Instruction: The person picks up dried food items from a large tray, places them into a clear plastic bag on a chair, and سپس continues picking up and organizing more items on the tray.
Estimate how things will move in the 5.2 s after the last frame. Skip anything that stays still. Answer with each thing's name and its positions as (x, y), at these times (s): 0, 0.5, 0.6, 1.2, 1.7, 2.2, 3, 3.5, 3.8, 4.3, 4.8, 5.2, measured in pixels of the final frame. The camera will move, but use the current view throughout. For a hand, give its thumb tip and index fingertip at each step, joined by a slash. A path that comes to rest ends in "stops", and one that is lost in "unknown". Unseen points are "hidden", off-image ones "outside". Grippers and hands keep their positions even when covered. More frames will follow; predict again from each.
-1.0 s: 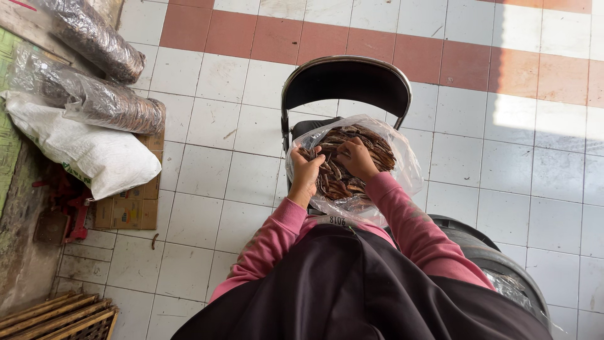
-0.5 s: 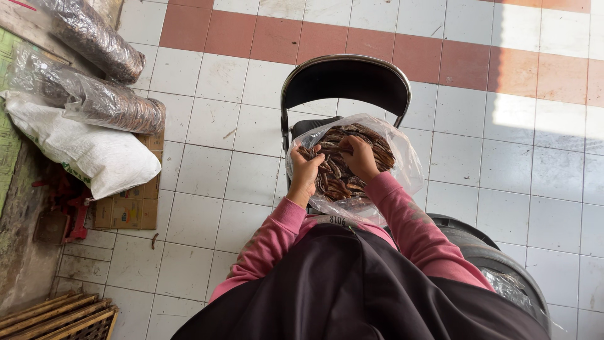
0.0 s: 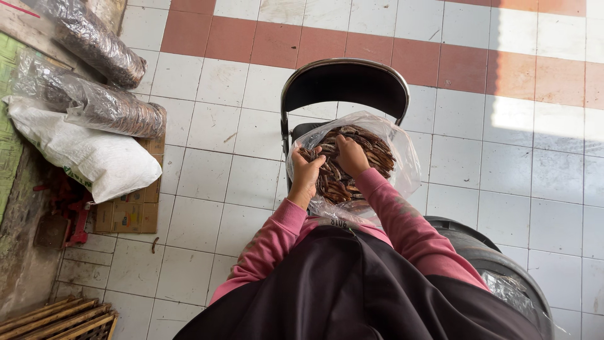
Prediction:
right hand: (340, 155)/(340, 145) (326, 155)/(319, 148) (326, 161)/(318, 150) (334, 154)/(337, 151) (324, 161)/(323, 158) (325, 160)/(324, 158) (338, 150)/(337, 147) (338, 153)/(333, 147) (334, 157)/(331, 153) (325, 157)/(320, 152) (331, 161)/(327, 156) (332, 155)/(328, 151)

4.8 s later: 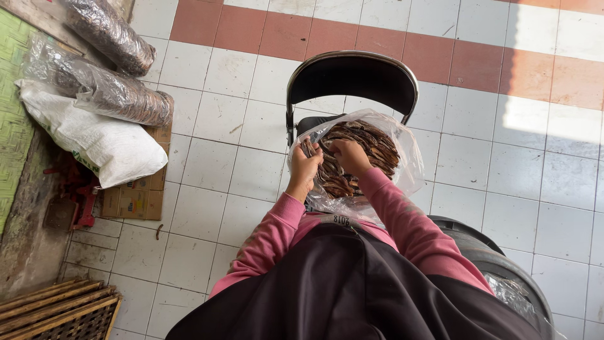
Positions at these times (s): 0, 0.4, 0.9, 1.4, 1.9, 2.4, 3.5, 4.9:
bunch of brown dried food strips: (309, 147) (319, 146) (319, 141) (317, 135) (320, 148) (314, 151) (316, 151) hidden
left hand: (321, 153)/(312, 139) (332, 149)/(320, 136) (330, 147)/(321, 128) (329, 140)/(323, 128) (330, 148)/(326, 143) (323, 157)/(315, 147) (322, 162)/(314, 150) (326, 166)/(328, 140)
right hand: (335, 154)/(331, 149) (335, 149)/(332, 144) (335, 171)/(330, 157) (331, 152)/(332, 145) (337, 150)/(339, 147) (342, 145)/(344, 138) (332, 159)/(328, 153) (342, 174)/(345, 165)

